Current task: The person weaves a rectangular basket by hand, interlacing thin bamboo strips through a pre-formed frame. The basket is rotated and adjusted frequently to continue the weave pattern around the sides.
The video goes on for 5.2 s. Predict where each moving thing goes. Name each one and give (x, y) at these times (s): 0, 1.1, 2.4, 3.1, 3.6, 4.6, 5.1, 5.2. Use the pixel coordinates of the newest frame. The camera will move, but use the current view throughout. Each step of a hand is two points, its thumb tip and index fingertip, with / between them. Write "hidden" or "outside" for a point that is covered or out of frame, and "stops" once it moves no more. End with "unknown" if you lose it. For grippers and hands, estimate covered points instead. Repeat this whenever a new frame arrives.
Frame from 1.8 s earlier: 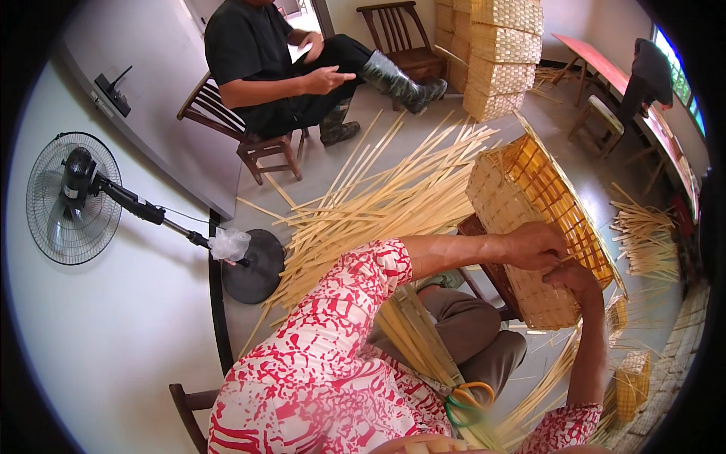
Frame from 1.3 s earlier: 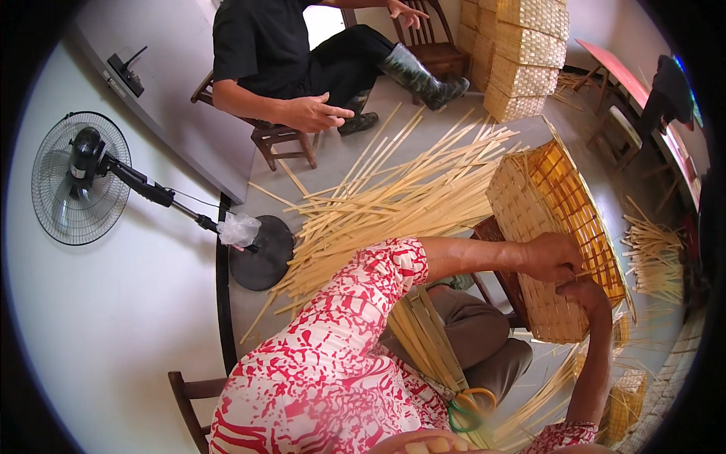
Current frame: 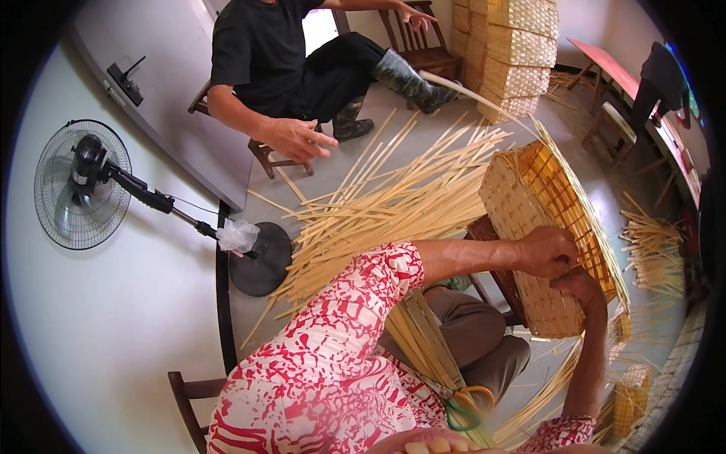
rectangular woven bamboo basket: (549, 233) (559, 242) (566, 253) (559, 252) (560, 252) (562, 246) stops
thin bamboo weaving strip: (479, 99) (493, 250) (541, 257) (597, 92) hidden hidden (502, 266) (498, 257)
left hand: (562, 270)/(566, 267) (563, 287)/(578, 271) (546, 281)/(551, 278) (572, 222)/(572, 214) (572, 213)/(572, 202) (560, 206)/(557, 213) stops
right hand: (555, 286)/(549, 271) (570, 304)/(573, 277) (580, 210)/(580, 206) (583, 215)/(582, 202) (583, 209)/(582, 202) (567, 214)/(568, 214) (565, 218)/(567, 214) (564, 219)/(565, 215)

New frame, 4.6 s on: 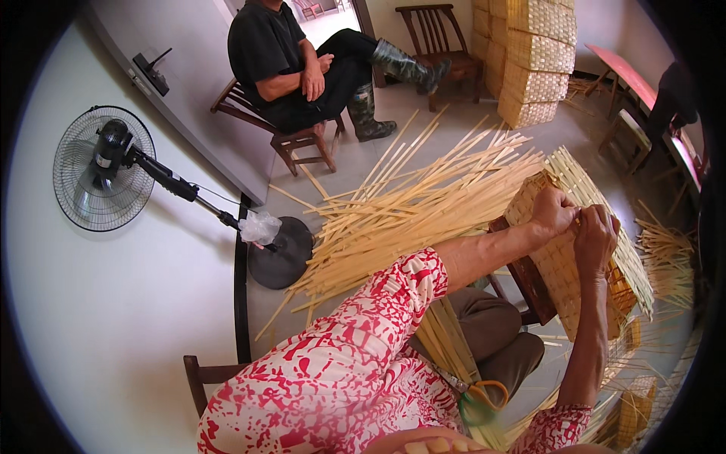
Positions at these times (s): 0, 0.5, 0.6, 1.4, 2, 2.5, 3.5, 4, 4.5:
rectangular woven bamboo basket: (579, 244) (581, 244) (582, 244) (571, 269) (571, 269) (571, 269) (580, 244) (587, 251) (591, 277)
thin bamboo weaving strip: hidden (521, 264) (517, 254) (526, 237) (514, 249) (528, 246) (554, 241) stops
left hand: (577, 206)/(574, 214) (576, 211)/(575, 213) (574, 209)/(574, 215) (504, 248)/(503, 264) (497, 259)/(498, 274) (520, 260)/(520, 272) (501, 227)/(514, 217) (543, 246)/(545, 245) (557, 238)/(558, 240)
right hand: (584, 214)/(585, 214) (582, 218)/(584, 214) (580, 219)/(582, 215) (507, 244)/(502, 244) (521, 237)/(509, 243) (524, 250)/(520, 259) (533, 249)/(525, 255) (529, 260)/(523, 262) (573, 250)/(581, 228)

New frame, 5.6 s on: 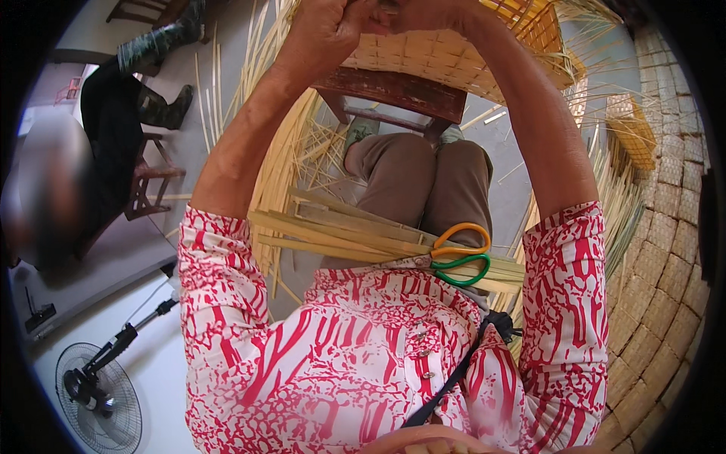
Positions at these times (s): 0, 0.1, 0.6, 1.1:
rectangular woven bamboo basket: (454, 45) (446, 40) (447, 45) (435, 50)
right hand: (376, 27)/(352, 22) (380, 31)/(361, 27) (384, 30)/(373, 24) (383, 37)/(370, 33)

